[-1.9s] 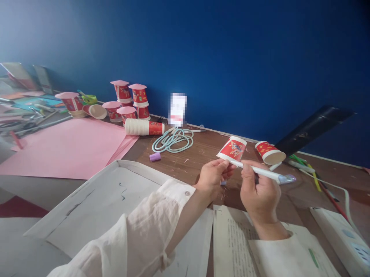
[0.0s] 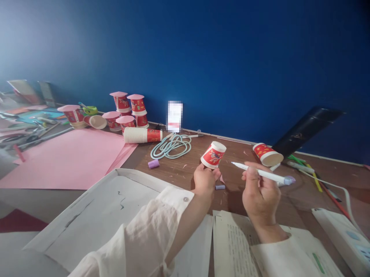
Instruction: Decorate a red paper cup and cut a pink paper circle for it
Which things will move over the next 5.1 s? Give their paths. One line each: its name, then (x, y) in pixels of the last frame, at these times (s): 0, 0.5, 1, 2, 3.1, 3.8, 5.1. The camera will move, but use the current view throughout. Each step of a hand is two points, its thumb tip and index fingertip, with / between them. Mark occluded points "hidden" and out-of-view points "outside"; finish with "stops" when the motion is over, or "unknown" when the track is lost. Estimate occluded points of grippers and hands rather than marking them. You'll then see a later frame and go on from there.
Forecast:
white marker pen: (262, 173) (264, 173) (267, 171) (256, 171) (239, 175) (232, 177) (229, 174)
pale purple marker cap: (220, 187) (220, 187) hidden hidden (211, 174) (211, 174) (212, 179)
left hand: (216, 169)/(213, 161) (220, 174)/(217, 162) (230, 184)/(220, 171) (217, 184)/(219, 186) (210, 176)/(213, 171) (209, 174)/(215, 170) (209, 181)/(211, 178)
right hand: (251, 168)/(245, 164) (252, 168)/(246, 164) (258, 165)/(250, 163) (249, 164)/(242, 165) (232, 173)/(225, 172) (228, 171)/(224, 167) (228, 170)/(223, 174)

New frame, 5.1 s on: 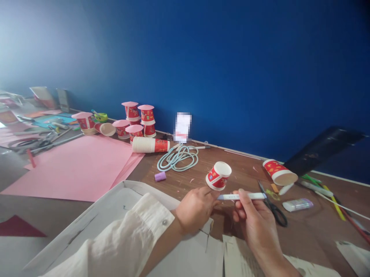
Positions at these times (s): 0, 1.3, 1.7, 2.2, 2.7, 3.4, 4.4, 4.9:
white marker pen: (242, 197) (256, 196) (259, 200) (253, 189) (253, 189) hidden hidden hidden
pale purple marker cap: (221, 197) (248, 207) (253, 213) hidden hidden hidden hidden hidden
left hand: (219, 200)/(220, 196) (199, 178)/(200, 172) (200, 181)/(203, 174) (201, 182)/(204, 176) (202, 182)/(205, 178) (199, 180)/(203, 175) (203, 182)/(206, 176) (203, 182)/(206, 176)
right hand: (240, 191)/(233, 192) (249, 182)/(250, 196) (249, 187)/(255, 206) (240, 191)/(236, 193) (232, 193)/(229, 196) (221, 177)/(239, 163) (224, 175)/(236, 163) (225, 178)/(234, 165)

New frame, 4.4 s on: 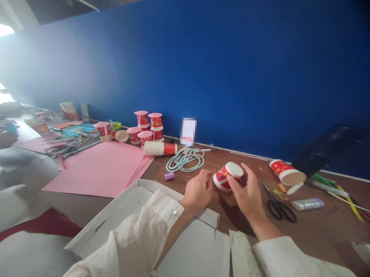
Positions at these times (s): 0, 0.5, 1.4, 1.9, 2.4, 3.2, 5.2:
red paper cup with white strips: (228, 177) (228, 178) (220, 173) (220, 173) (220, 173) (220, 173) (301, 178)
pink paper sheet: (97, 167) (97, 167) (97, 167) (97, 167) (97, 167) (89, 170) (233, 182)
left hand: (209, 181)/(212, 175) (209, 181)/(212, 176) (209, 181)/(213, 177) (148, 157)/(143, 157) (144, 157)/(140, 159) (128, 151)/(127, 145) (223, 176)/(222, 174)
right hand: (229, 174)/(241, 163) (230, 176)/(239, 165) (239, 181)/(241, 170) (239, 181)/(239, 172) (242, 180)/(240, 173) (236, 178)/(244, 166) (287, 176)/(317, 175)

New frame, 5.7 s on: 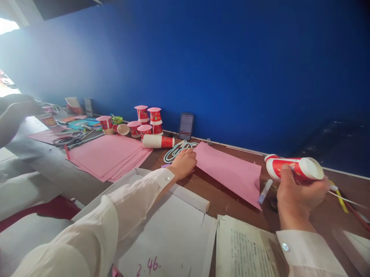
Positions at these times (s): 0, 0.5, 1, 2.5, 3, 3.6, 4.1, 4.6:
red paper cup with white strips: (294, 169) (280, 165) (247, 166) (242, 167) (235, 168) (208, 171) (205, 174) (202, 174)
pink paper sheet: (228, 172) (242, 183) (240, 186) hidden (235, 190) (218, 177) stops
left hand: (193, 164)/(193, 165) (210, 189)/(210, 192) (189, 168)/(187, 169) unknown
right hand: (279, 167)/(308, 166) (269, 163)/(289, 159) (239, 167)/(252, 157) (234, 168)/(249, 157) (227, 170)/(243, 158) (203, 176)/(216, 161) (199, 178)/(212, 163) (197, 177)/(209, 162)

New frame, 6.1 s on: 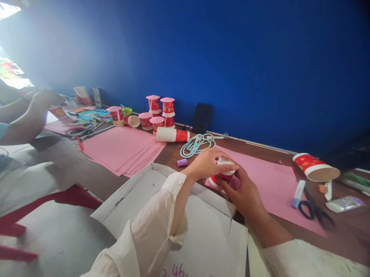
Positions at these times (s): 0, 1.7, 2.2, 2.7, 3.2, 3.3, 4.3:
white marker pen: (299, 193) hidden hidden hidden (282, 175) (282, 175) (306, 175)
pale purple marker cap: (295, 203) hidden hidden hidden (252, 175) (252, 175) (220, 136)
left hand: (237, 167)/(234, 165) (238, 176)/(233, 162) (237, 176)/(234, 161) (243, 169)/(236, 153) (265, 187)/(243, 175) (266, 187)/(243, 175) (215, 137)/(206, 145)

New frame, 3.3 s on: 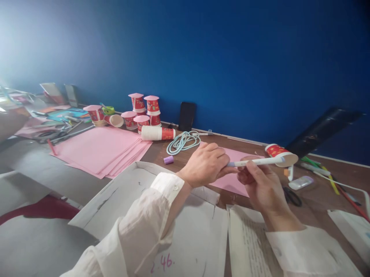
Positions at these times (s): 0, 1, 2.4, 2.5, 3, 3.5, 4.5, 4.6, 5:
white marker pen: (254, 162) (272, 161) (253, 169) (251, 171) (238, 177) (221, 181) (207, 184) (208, 184) (213, 185)
pale purple marker cap: (231, 165) (201, 131) hidden hidden hidden hidden hidden hidden hidden
left hand: (240, 173)/(222, 166) (197, 132)/(189, 140) (216, 166)/(218, 160) stops
right hand: (247, 161)/(242, 162) (270, 157)/(276, 163) (243, 167)/(241, 166) (241, 168)/(238, 167) (228, 175)/(224, 175) (211, 181)/(207, 177) (203, 184)/(200, 178) (204, 184)/(200, 178) (208, 186)/(205, 181)

